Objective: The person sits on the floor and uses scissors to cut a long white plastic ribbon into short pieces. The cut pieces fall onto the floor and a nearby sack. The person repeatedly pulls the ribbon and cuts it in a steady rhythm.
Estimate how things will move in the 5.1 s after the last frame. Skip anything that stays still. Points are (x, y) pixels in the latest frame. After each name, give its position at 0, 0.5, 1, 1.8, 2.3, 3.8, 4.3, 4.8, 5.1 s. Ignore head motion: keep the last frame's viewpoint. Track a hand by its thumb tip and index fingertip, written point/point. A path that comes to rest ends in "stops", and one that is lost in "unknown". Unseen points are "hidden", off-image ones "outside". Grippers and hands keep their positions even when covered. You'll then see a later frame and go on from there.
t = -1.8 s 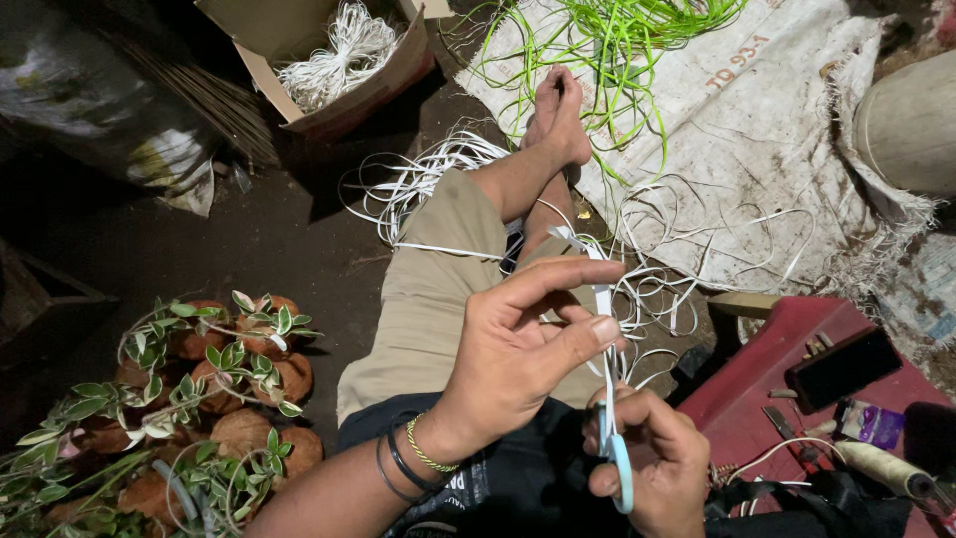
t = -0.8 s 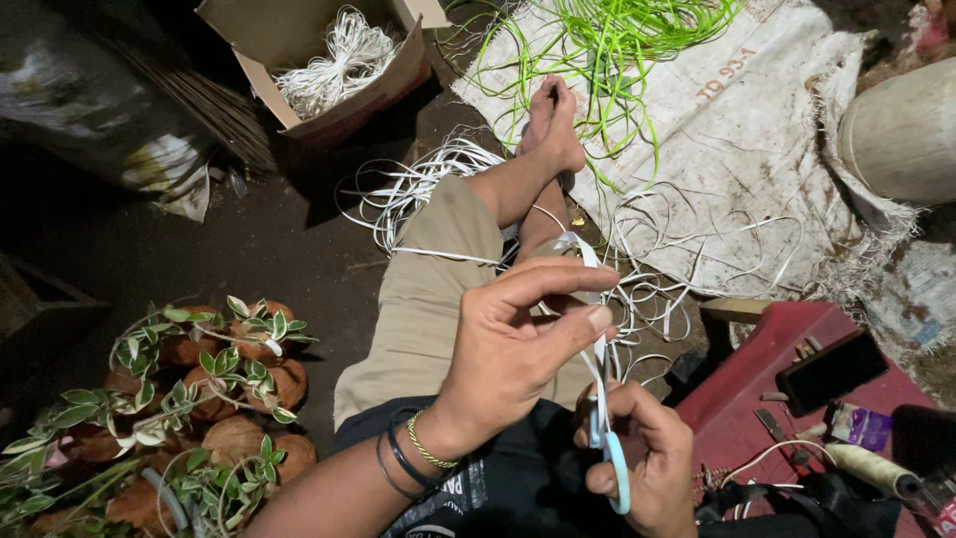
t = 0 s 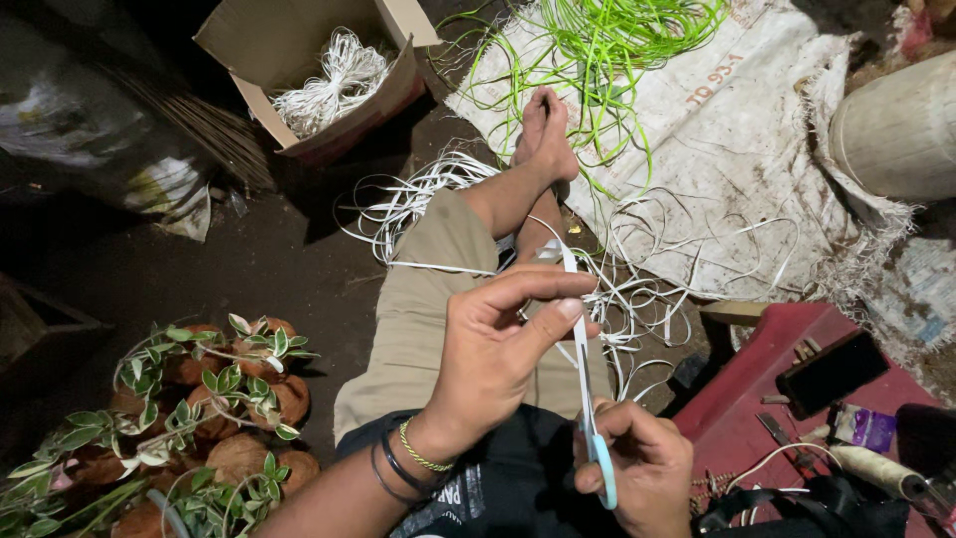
long white plastic ribbon: (577, 306) (587, 309) (586, 308) (590, 307) (591, 309) (573, 303) (593, 320) (588, 313) (586, 307)
left hand: (573, 306)/(589, 277) (590, 335)/(597, 279) (588, 327)/(598, 283) (594, 330)/(601, 282) (595, 334)/(605, 281) (580, 308)/(591, 284) (596, 334)/(605, 311) (591, 326)/(600, 302) (591, 327)/(602, 285)
right hand: (566, 477)/(594, 448) (589, 481)/(588, 428) (581, 480)/(592, 441) (593, 481)/(586, 414) (591, 488)/(594, 438) (561, 473)/(587, 442) (585, 483)/(585, 427) (580, 481)/(596, 444) (576, 480)/(597, 447)

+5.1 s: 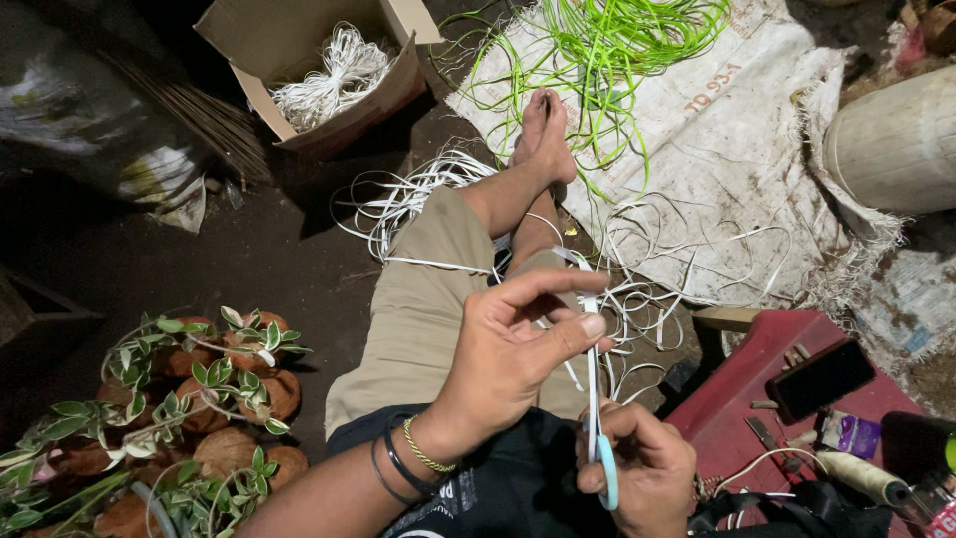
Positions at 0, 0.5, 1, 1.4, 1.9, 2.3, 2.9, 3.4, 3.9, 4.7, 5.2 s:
left hand: (595, 326)/(606, 284) (592, 332)/(606, 312) (592, 325)/(606, 303) (575, 295)/(590, 275) (594, 331)/(604, 295) (585, 321)/(595, 275) (595, 335)/(607, 313) (578, 298)/(594, 274) (593, 327)/(609, 307) (593, 324)/(605, 301) (591, 325)/(604, 301)
right hand: (574, 478)/(595, 446) (593, 478)/(586, 420) (576, 468)/(593, 438) (563, 465)/(587, 443) (585, 481)/(588, 435) (569, 473)/(592, 445) (587, 482)/(590, 432) (562, 459)/(589, 442) (588, 479)/(590, 429) (585, 472)/(589, 426) (577, 475)/(592, 436)

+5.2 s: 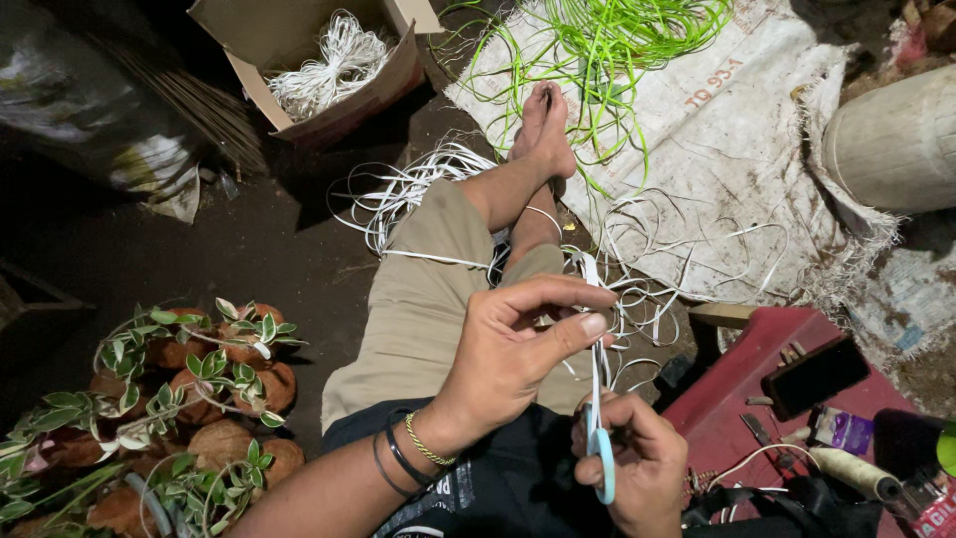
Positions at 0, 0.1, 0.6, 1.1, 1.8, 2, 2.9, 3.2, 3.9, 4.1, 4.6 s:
left hand: (594, 323)/(608, 300) (594, 325)/(605, 285) (599, 331)/(614, 309) (596, 327)/(612, 298) (603, 338)/(615, 315) (600, 328)/(614, 309) (598, 329)/(617, 312) (601, 325)/(616, 307) (606, 341)/(619, 316) (605, 338)/(617, 313) (593, 307)/(605, 285)
right hand: (578, 473)/(592, 435) (570, 467)/(593, 439) (593, 478)/(588, 418) (584, 478)/(593, 436) (592, 479)/(589, 421) (582, 475)/(591, 434) (592, 477)/(593, 428) (584, 475)/(595, 437) (598, 486)/(590, 420) (593, 486)/(589, 430) (568, 473)/(587, 436)

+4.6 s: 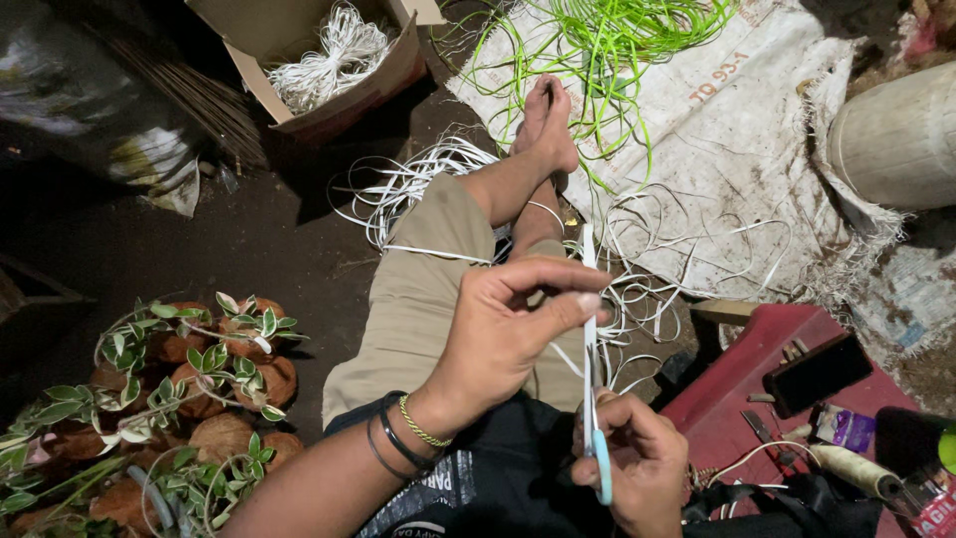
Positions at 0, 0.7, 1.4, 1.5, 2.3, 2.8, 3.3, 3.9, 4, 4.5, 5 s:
long white plastic ribbon: (590, 296) (601, 305) (603, 317) (604, 317) (589, 283) (604, 312) (595, 296) (609, 309) (608, 308) (592, 284) (604, 307)
left hand: (592, 302)/(605, 280) (601, 313)/(617, 295) (610, 336)/(621, 311) (609, 334)/(620, 309) (588, 298)/(607, 271) (609, 331)/(620, 305) (599, 317)/(613, 279) (607, 334)/(626, 285) (608, 334)/(625, 285) (596, 296)/(610, 260) (606, 325)/(620, 296)
right hand: (567, 468)/(587, 432) (577, 471)/(596, 435) (598, 480)/(590, 414) (598, 481)/(588, 412) (566, 471)/(589, 437) (590, 477)/(589, 415) (571, 470)/(593, 437) (602, 483)/(593, 419) (602, 483)/(592, 418) (565, 468)/(593, 439) (599, 479)/(591, 413)

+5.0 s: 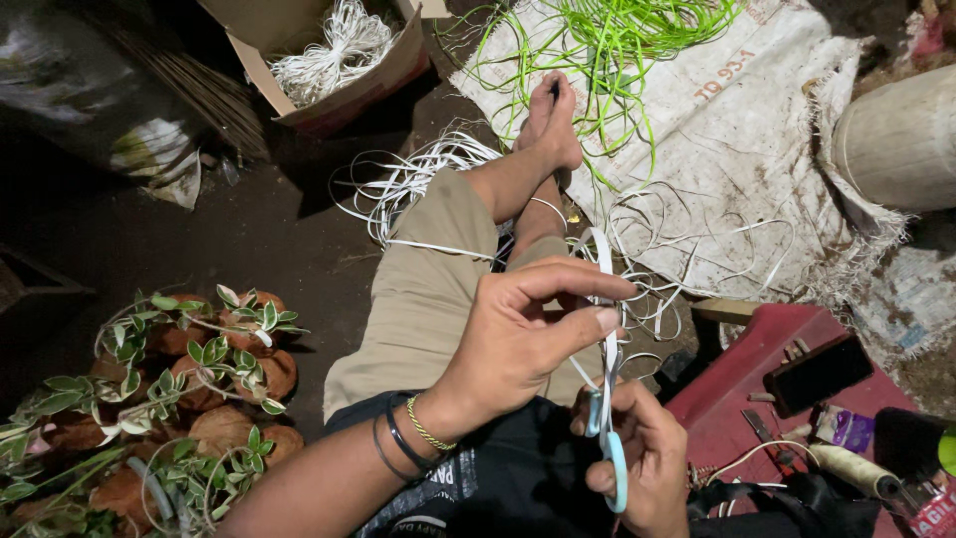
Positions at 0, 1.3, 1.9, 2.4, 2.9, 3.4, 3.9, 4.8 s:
long white plastic ribbon: (608, 303) (613, 310) (611, 307) (600, 294) (609, 307) (596, 285) (612, 308) (604, 296)
left hand: (610, 322)/(625, 293) (608, 326)/(627, 304) (608, 322)/(626, 295) (600, 310)/(614, 288) (604, 323)/(621, 302) (591, 303)/(607, 263) (610, 328)/(621, 302) (609, 326)/(621, 270)
right hand: (600, 477)/(592, 410) (600, 477)/(593, 413) (586, 473)/(597, 430) (584, 455)/(593, 416) (593, 470)/(591, 414) (567, 454)/(594, 433) (599, 471)/(589, 399) (592, 471)/(591, 411)

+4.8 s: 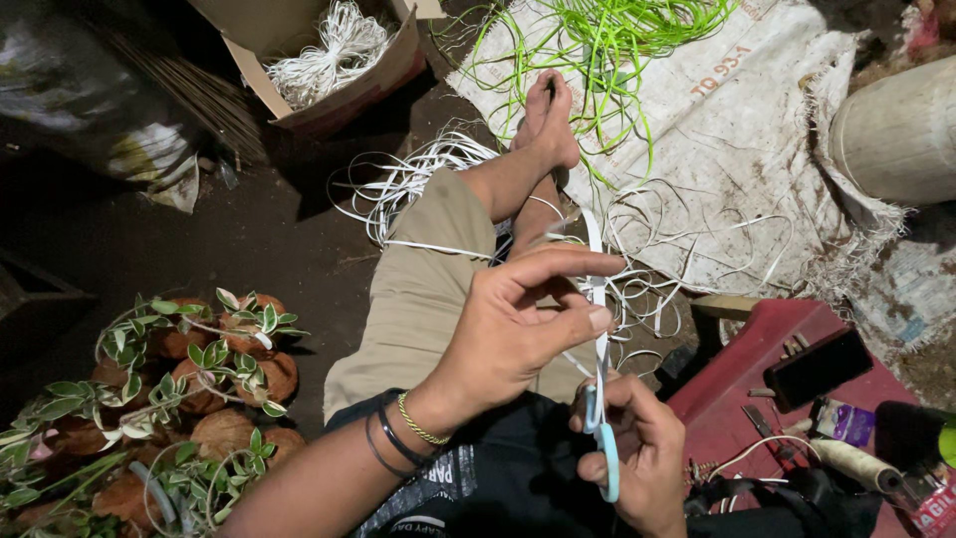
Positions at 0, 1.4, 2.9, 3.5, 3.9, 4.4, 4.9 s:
left hand: (604, 324)/(616, 268) (608, 320)/(616, 266) (587, 280)/(602, 254) (612, 327)/(627, 271) (605, 320)/(620, 266) stops
right hand: (590, 469)/(589, 409) (587, 462)/(589, 413) (570, 457)/(593, 436) (593, 470)/(588, 412) (581, 466)/(594, 425) (597, 469)/(590, 406) (578, 471)/(595, 430)

